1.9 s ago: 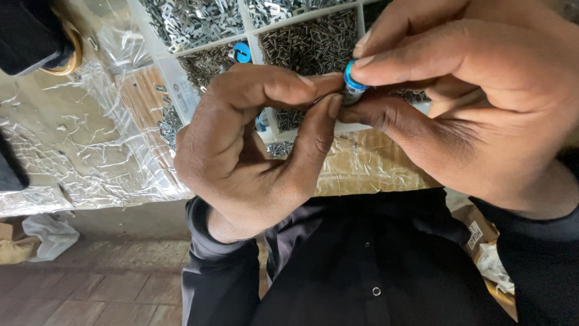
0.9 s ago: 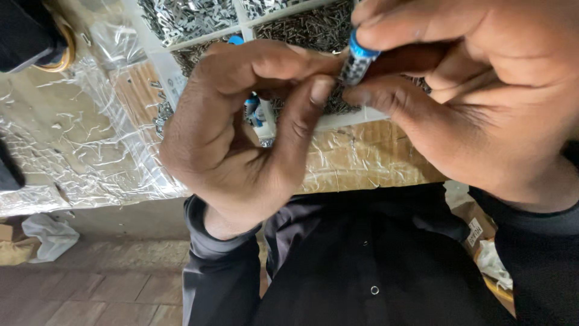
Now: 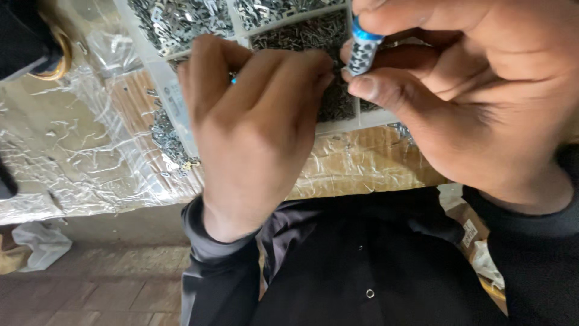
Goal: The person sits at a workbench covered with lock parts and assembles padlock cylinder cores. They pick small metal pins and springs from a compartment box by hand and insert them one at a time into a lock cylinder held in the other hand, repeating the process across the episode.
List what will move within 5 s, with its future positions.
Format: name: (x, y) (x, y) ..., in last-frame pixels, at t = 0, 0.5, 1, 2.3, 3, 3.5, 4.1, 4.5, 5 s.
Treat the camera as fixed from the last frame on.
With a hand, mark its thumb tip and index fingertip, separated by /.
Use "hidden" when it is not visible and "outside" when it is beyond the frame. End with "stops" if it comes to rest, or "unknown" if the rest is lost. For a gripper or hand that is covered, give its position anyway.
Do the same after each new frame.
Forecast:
blue-capped lock cylinder core: (363, 49) (356, 84) (355, 59) (436, 218) (565, 225) (520, 155) (432, 232) (415, 235) (374, 216)
pair of black-headed keys on a ring: hidden hidden hidden hidden (430, 224) (481, 156) stops
left hand: (323, 70)/(315, 63) (317, 100)/(281, 96) (311, 67)/(304, 63) (516, 44)/outside (384, 247)/(390, 241) (331, 194)/(339, 193) (384, 176)/(381, 134) (348, 200)/(354, 191) (355, 215)/(362, 217)
right hand: (358, 80)/(377, 11) (358, 98)/(386, 52) (361, 82)/(376, 27) (431, 233)/(450, 216) (558, 210)/(559, 161) (492, 171)/(549, 146) (424, 248)/(447, 219) (409, 248)/(423, 224) (373, 230)/(379, 205)

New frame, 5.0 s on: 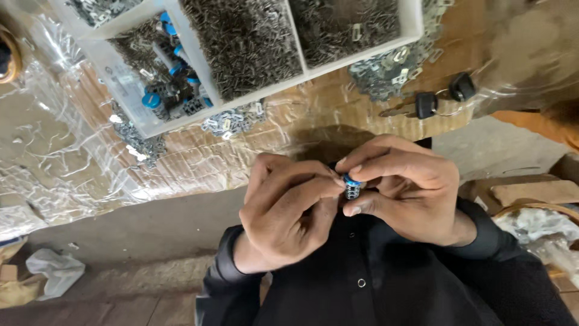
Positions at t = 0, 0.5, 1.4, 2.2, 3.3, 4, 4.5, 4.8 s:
blue-capped lock cylinder core: (353, 187) (333, 193) (379, 177) (405, 175) (317, 231) (296, 217) (308, 212) (323, 190)
left hand: (331, 186)/(333, 184) (322, 209)/(323, 203) (306, 192)/(306, 198) (292, 161)/(294, 142) (305, 225)/(301, 210) (224, 170)/(177, 149) (225, 184)/(219, 177) (232, 206)/(233, 194)
right hand: (354, 202)/(355, 173) (344, 208)/(335, 186) (386, 194)/(385, 156) (399, 190)/(411, 157) (324, 233)/(310, 209) (306, 232)/(291, 201) (318, 227)/(303, 198) (329, 207)/(321, 170)

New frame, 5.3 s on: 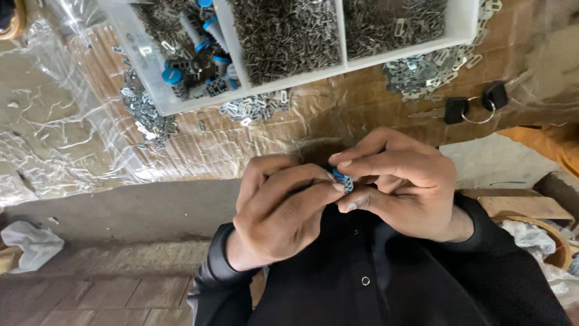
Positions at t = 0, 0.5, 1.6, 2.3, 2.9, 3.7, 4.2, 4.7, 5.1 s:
blue-capped lock cylinder core: (343, 180) (319, 197) (361, 187) (408, 202) (373, 185) (326, 221) (343, 224) (363, 187) (347, 190)
left hand: (335, 190)/(336, 185) (249, 161)/(200, 139) (349, 194)/(352, 192) (356, 158)/(361, 145) (297, 178)/(302, 180) (327, 246)/(318, 225) (349, 249)/(342, 196) (279, 160)/(274, 159) (333, 200)/(330, 198)
right hand: (350, 195)/(347, 167) (328, 213)/(317, 182) (365, 205)/(363, 173) (403, 219)/(412, 183) (377, 204)/(379, 167) (343, 245)/(327, 214) (356, 246)/(335, 211) (364, 208)/(364, 166) (350, 216)/(352, 174)

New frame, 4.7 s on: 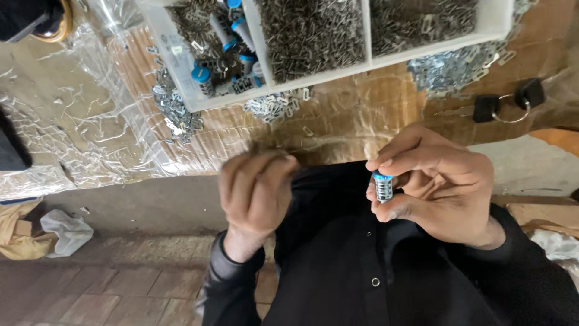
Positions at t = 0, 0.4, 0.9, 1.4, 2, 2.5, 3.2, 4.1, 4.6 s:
blue-capped lock cylinder core: (384, 187) (367, 189) (389, 227) (561, 159) (342, 196) hidden hidden hidden hidden
pair of black-headed keys on a ring: (509, 105) (509, 105) (509, 105) (520, 105) (286, 221) hidden hidden hidden hidden
blue-capped lock cylinder core: hidden hidden hidden hidden hidden hidden outside outside (419, 15)
left hand: (299, 157)/(294, 156) (353, 199)/(350, 196) (401, 243)/(413, 199) (475, 127)/(507, 97) (307, 202)/(292, 197) (205, 85)/(198, 71) (297, 1)/outside (318, 13)/outside (318, 6)/outside
right hand: (384, 208)/(386, 165) (369, 216)/(372, 173) (406, 248)/(392, 213) (530, 189)/(530, 167) (357, 197)/(349, 182) (397, 180)/(404, 127) outside outside outside

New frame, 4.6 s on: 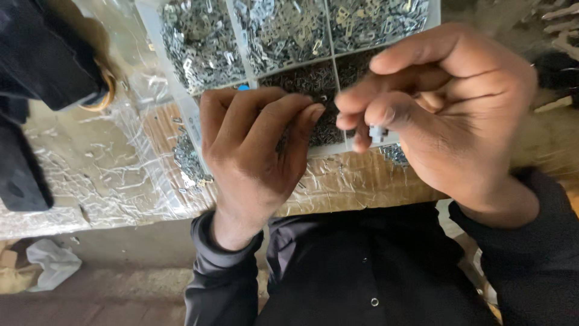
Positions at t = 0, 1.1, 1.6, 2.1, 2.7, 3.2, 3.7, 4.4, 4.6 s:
blue-capped lock cylinder core: (377, 129) (344, 106) (337, 119) (340, 115) (344, 110) (335, 119) (339, 106) (344, 100) (343, 100)
left hand: (310, 105)/(302, 96) (320, 122)/(308, 110) (324, 131)/(314, 119) (333, 120)/(317, 111) (324, 125)/(317, 118) (332, 131)/(317, 122) (314, 122)/(301, 115) (315, 109)/(300, 101) (313, 106)/(303, 99)
right hand: (382, 100)/(373, 63) (346, 117)/(342, 90) (346, 132)/(346, 102) (345, 124)/(336, 113) (348, 124)/(354, 86) (345, 122)/(339, 102) (346, 117)/(352, 85) (349, 110)/(351, 77) (350, 107)/(355, 72)

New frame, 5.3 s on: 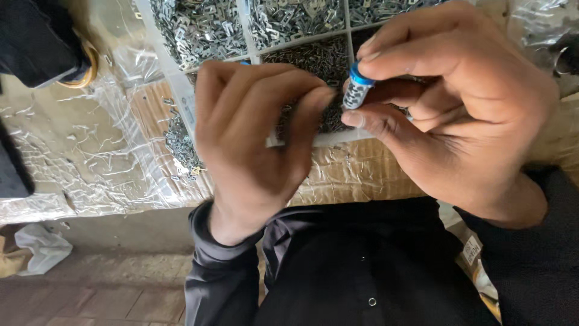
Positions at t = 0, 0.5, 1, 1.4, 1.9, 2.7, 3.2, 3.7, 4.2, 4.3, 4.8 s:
blue-capped lock cylinder core: (357, 87) (354, 85) (347, 102) (345, 104) (340, 105) (358, 75) (347, 92) (335, 98) (348, 110) (350, 110) (387, 91)
left hand: (323, 86)/(312, 84) (310, 83)/(296, 76) (336, 121)/(322, 112) (339, 115)/(328, 99) (335, 118)/(323, 110) (329, 95)/(308, 88) (332, 109)/(322, 100) (332, 121)/(319, 117) (329, 118)/(319, 118) (329, 122)/(319, 120) (309, 107)/(308, 100)
right hand: (356, 107)/(379, 64) (362, 100)/(379, 58) (349, 119)/(369, 81) (343, 117)/(356, 85) (341, 119)/(350, 95) (350, 88)/(365, 35) (357, 108)/(359, 76) (350, 114)/(343, 98) (341, 120)/(364, 102) (341, 117)/(363, 103) (376, 129)/(403, 59)

